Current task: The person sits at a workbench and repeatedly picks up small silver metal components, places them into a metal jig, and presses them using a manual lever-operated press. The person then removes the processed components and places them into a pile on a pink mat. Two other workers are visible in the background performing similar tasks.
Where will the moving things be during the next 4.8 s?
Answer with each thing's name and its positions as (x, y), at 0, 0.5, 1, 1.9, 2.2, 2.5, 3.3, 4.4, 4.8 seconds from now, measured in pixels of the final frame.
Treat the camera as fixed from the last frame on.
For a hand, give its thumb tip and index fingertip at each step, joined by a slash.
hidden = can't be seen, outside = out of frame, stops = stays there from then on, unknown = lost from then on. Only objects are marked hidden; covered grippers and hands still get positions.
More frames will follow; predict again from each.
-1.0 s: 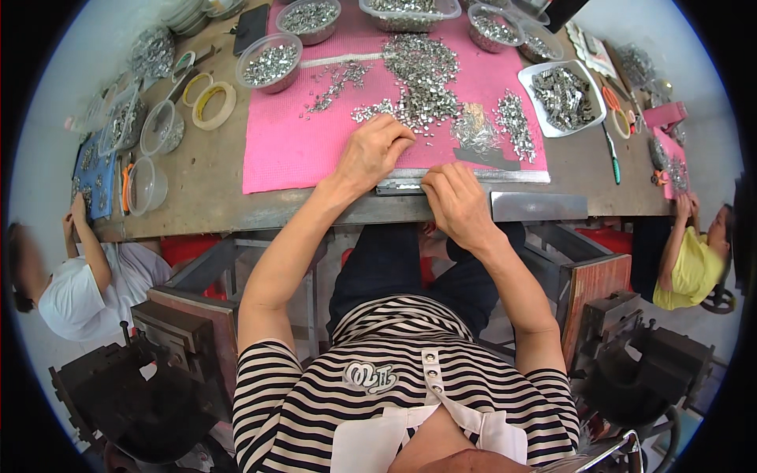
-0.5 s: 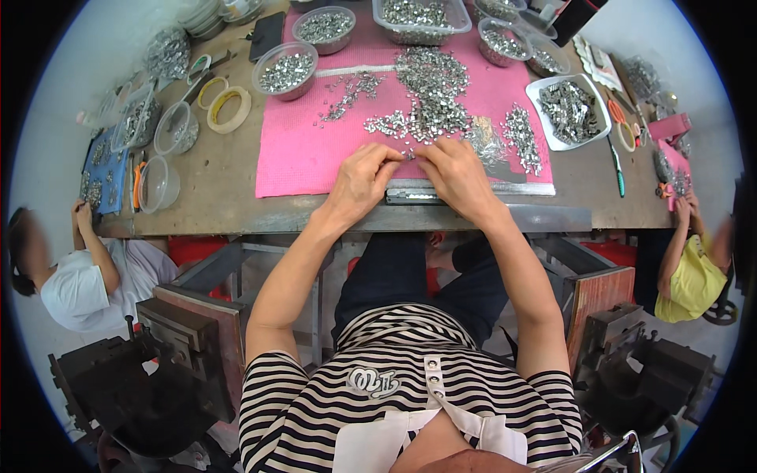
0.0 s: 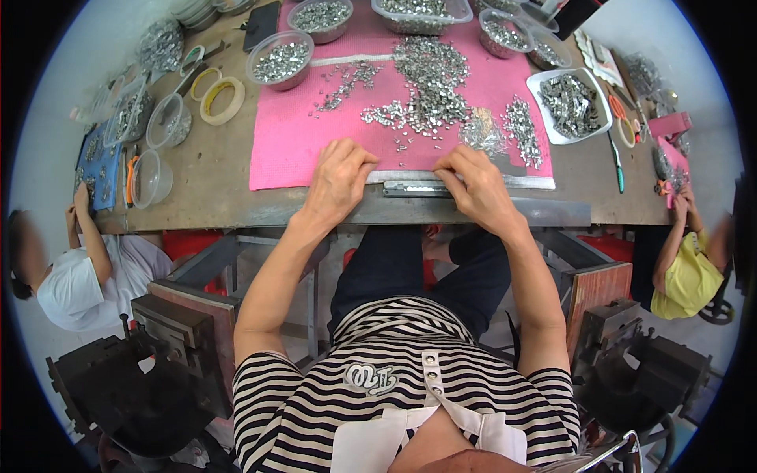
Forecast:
long metal jig bar: (419, 188) (419, 189) (418, 188) (423, 189) (423, 189) (442, 186) stops
left hand: (371, 164)/(372, 160) (374, 167)/(372, 163) (383, 162)/(381, 159) (399, 169)/(397, 165) (408, 174)/(406, 170) (431, 186)/(431, 181) (433, 192)/(434, 184) stops
right hand: (440, 173)/(441, 170) (441, 189)/(441, 184) (439, 196)/(436, 185) (404, 160)/(414, 157) (405, 157)/(413, 152) (450, 175)/(453, 170) (449, 181)/(449, 175) (452, 190)/(455, 185) (452, 191)/(454, 184)

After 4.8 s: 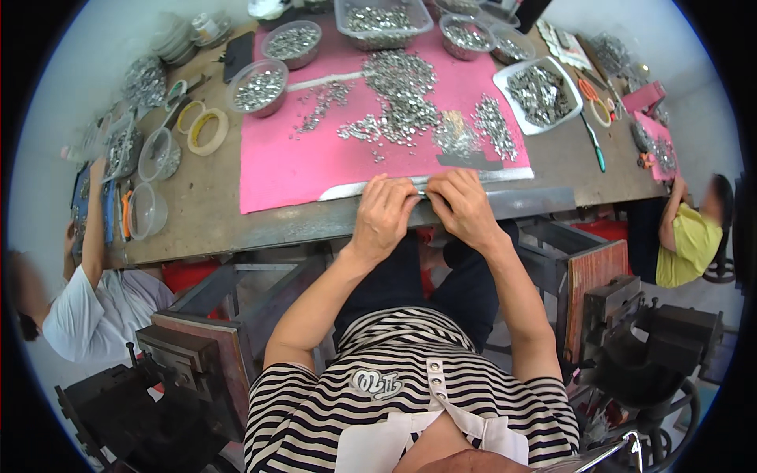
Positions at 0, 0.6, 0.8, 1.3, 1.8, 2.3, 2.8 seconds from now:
long metal jig bar: (421, 193) (415, 195) (454, 203) (609, 307) (604, 308) (611, 313) (612, 312)
left hand: (414, 198)/(411, 190) (380, 207)/(372, 187) (418, 199)/(420, 180) (616, 277)/(625, 273) (615, 299)/(623, 291) (588, 335)/(617, 301) (595, 336)/(620, 305)
right hand: (431, 195)/(431, 187) (456, 218)/(457, 184) (484, 243)/(498, 211) (587, 332)/(603, 340) (610, 405)/(617, 417) (626, 465)/(621, 470) (621, 467)/(617, 472)

